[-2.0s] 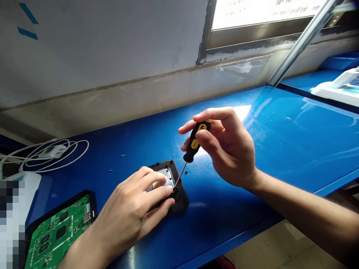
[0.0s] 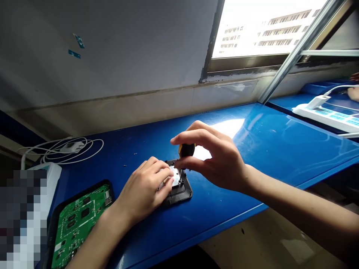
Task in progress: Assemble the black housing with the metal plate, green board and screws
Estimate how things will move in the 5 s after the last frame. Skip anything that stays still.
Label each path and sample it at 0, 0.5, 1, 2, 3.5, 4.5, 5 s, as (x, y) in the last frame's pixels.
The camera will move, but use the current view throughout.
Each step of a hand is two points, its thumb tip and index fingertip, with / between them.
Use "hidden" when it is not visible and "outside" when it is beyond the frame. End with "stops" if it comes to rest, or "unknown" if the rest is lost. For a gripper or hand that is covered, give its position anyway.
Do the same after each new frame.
black and yellow screwdriver: (186, 152) (183, 161) (181, 166) (179, 165) (185, 164) (200, 167) (205, 167)
small black screw: (180, 184) (170, 190) (164, 193) (166, 203) (164, 198) (171, 194) (173, 193)
left hand: (171, 177)/(174, 179) (171, 180)/(171, 163) (171, 185)/(171, 168) (172, 185)/(170, 168) (169, 192)/(171, 169) stops
right hand: (174, 162)/(171, 145) (175, 153)/(172, 142) (190, 161)/(173, 147) (177, 154)/(166, 137) (190, 152)/(186, 138) (203, 159)/(206, 148) (211, 160)/(213, 150)

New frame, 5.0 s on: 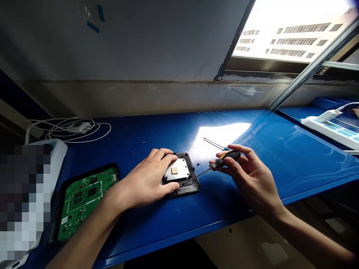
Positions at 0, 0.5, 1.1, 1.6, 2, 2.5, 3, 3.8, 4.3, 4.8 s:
black and yellow screwdriver: (218, 163) (222, 144) (217, 146) (217, 146) (218, 146) (212, 144) (202, 148) (200, 153) (203, 151) (203, 154)
small black screw: (182, 185) (190, 174) (188, 174) (188, 175) (189, 174) (191, 173) (193, 174) (185, 179) (183, 180) (182, 181)
left hand: (178, 182)/(179, 161) (176, 179)/(178, 161) (177, 179)/(179, 162) (180, 175)/(182, 161) (185, 179)/(187, 180) (186, 179)/(188, 180) (184, 178)/(186, 179) (184, 198)/(180, 153) stops
right hand: (227, 156)/(228, 147) (227, 138)/(231, 118) (221, 140)/(224, 120) (221, 139)/(224, 121) (222, 141)/(225, 121) (216, 141)/(214, 118) (206, 148)/(190, 124) (200, 149)/(192, 132) (209, 138)/(194, 126) (207, 139)/(200, 138)

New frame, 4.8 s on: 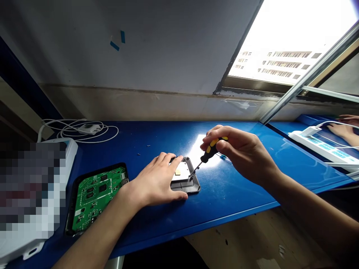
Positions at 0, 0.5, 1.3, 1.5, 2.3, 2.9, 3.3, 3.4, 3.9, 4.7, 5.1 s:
right hand: (211, 143)/(204, 142) (217, 129)/(203, 137) (210, 162)/(201, 144) (213, 146)/(203, 138) (207, 153)/(200, 140) (210, 155)/(195, 132) (211, 154)/(204, 146) (211, 161)/(206, 150) (202, 158)/(222, 157) (206, 141)/(220, 151) (204, 146)/(205, 150)

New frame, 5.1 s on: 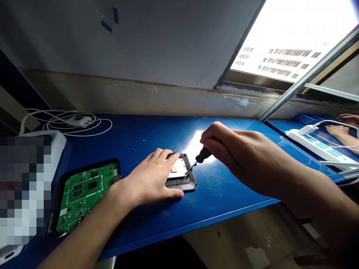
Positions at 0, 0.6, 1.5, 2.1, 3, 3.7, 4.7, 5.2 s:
black and yellow screwdriver: (203, 155) (202, 157) (205, 152) (224, 145) (204, 145) stops
small black screw: (186, 174) (186, 175) (193, 170) stops
small black screw: (196, 165) (196, 165) (196, 165) (196, 164) (167, 166) stops
left hand: (182, 194)/(180, 156) (183, 194)/(180, 156) (182, 192)/(179, 155) (179, 186)/(169, 148) (174, 193)/(167, 165) (171, 187)/(170, 171) (170, 186)/(167, 173) (170, 186)/(166, 173)
right hand: (203, 142)/(204, 146) (201, 152)/(204, 150) (203, 146)/(205, 142) (224, 136)/(225, 137) (211, 134)/(210, 138) stops

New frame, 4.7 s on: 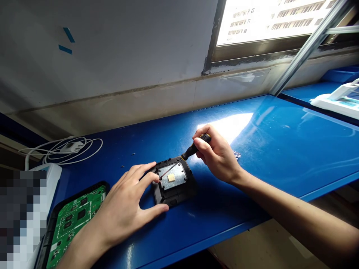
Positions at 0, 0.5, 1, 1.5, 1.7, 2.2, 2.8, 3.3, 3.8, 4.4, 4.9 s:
black and yellow screwdriver: (188, 153) (189, 153) (189, 153) (188, 154) (190, 154) (189, 153) (190, 152) (191, 151) (190, 153) (163, 152) (144, 157)
small black screw: (160, 178) (160, 178) (160, 179) (160, 179) (160, 180) (160, 179) (160, 178) (161, 177) (160, 178) (160, 180) (156, 184)
right hand: (193, 137)/(196, 140) (193, 137)/(197, 140) (193, 138)/(196, 141) (194, 139)/(196, 142) (195, 139)/(197, 142) (195, 137)/(197, 141) (194, 137)/(197, 140) (197, 136)/(199, 139) (195, 138)/(197, 141) (160, 158)/(162, 153) (130, 172)/(149, 150)

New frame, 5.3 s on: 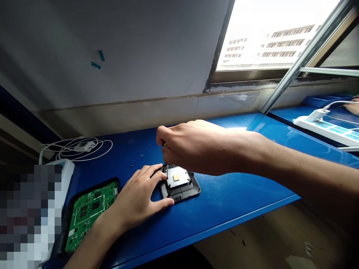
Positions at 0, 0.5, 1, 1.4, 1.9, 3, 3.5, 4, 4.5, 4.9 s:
black and yellow screwdriver: (165, 152) (169, 156) (170, 159) (171, 160) (175, 160) (171, 159) (172, 161) (176, 157) (173, 161) (171, 160)
right hand: (166, 153)/(170, 153) (168, 161)/(177, 158) (168, 152)/(171, 151) (168, 158)/(176, 156) (171, 155)/(172, 153) (161, 153)/(176, 148) (167, 151)/(178, 148) (166, 150)/(189, 147) (160, 154)/(182, 147) (166, 161)/(180, 152)

